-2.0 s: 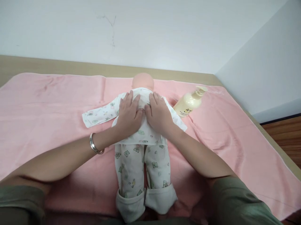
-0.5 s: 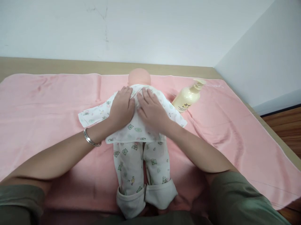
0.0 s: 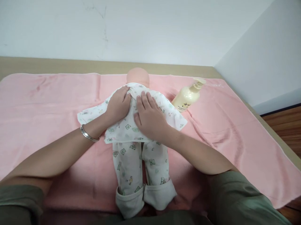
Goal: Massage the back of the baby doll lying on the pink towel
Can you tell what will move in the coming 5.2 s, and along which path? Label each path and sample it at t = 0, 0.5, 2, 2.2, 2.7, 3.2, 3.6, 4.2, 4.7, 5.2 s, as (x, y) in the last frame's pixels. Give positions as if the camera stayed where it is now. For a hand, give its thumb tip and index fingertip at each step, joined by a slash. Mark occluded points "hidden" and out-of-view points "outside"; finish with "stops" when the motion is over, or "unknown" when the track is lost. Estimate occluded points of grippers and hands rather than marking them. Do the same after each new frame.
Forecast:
left hand: (129, 93)/(132, 87) (133, 96)/(135, 88) (134, 98)/(134, 88) (138, 107)/(138, 93) (135, 106)/(136, 94) (130, 97)/(131, 88) (132, 99)/(133, 89) (128, 97)/(130, 87) (133, 101)/(134, 89) (137, 107)/(136, 93)
right hand: (136, 111)/(137, 94) (138, 106)/(142, 91) (140, 100)/(140, 88) (143, 96)/(145, 85) (142, 97)/(143, 85) (136, 112)/(134, 96) (139, 98)/(142, 85) (132, 116)/(131, 97) (137, 107)/(140, 91) (142, 98)/(144, 85)

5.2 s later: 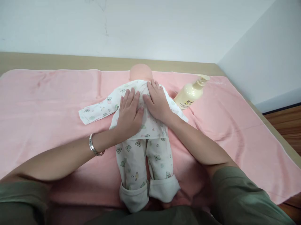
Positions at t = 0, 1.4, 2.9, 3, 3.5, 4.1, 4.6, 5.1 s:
left hand: (140, 104)/(139, 90) (134, 92)/(136, 87) (134, 97)/(135, 87) (134, 97)/(135, 86) (135, 96)/(134, 87) (147, 97)/(149, 93) (177, 64)/(189, 72) (174, 68)/(180, 76)
right hand: (144, 95)/(146, 82) (143, 96)/(145, 93) (147, 90)/(144, 74) (146, 91)/(144, 77) (142, 97)/(140, 83) (171, 108)/(157, 99) (199, 52)/(192, 61) (187, 65)/(185, 83)

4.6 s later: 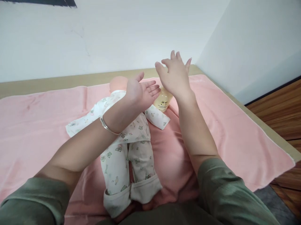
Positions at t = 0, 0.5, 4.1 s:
left hand: (142, 73)/(157, 77) (140, 76)/(151, 81) (72, 92)/(97, 64)
right hand: (156, 61)/(158, 67) (153, 72)/(157, 87) unknown

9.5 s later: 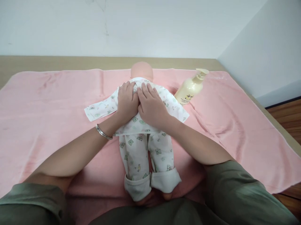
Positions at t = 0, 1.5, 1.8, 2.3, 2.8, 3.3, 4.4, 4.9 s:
left hand: (134, 92)/(138, 86) (137, 91)/(138, 89) (139, 92)/(140, 90) (141, 93)/(137, 85) (135, 87)/(137, 87) (135, 88)/(137, 86) (138, 94)/(137, 83) (138, 91)/(139, 86)
right hand: (141, 100)/(137, 86) (144, 94)/(148, 88) (145, 89)/(147, 86) (147, 87)/(148, 88) (143, 93)/(142, 85) (143, 96)/(147, 84) (143, 91)/(145, 85) (143, 91)/(144, 86)

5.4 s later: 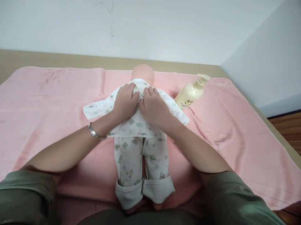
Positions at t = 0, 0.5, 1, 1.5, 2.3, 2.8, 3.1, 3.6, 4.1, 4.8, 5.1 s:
right hand: (142, 98)/(144, 89) (142, 96)/(145, 89) (142, 97)/(146, 86) (144, 94)/(149, 88) (141, 101)/(142, 89) (143, 93)/(149, 84) (142, 93)/(146, 89) (143, 96)/(145, 89) (143, 98)/(147, 89) (147, 93)/(146, 92) (146, 94)/(147, 90)

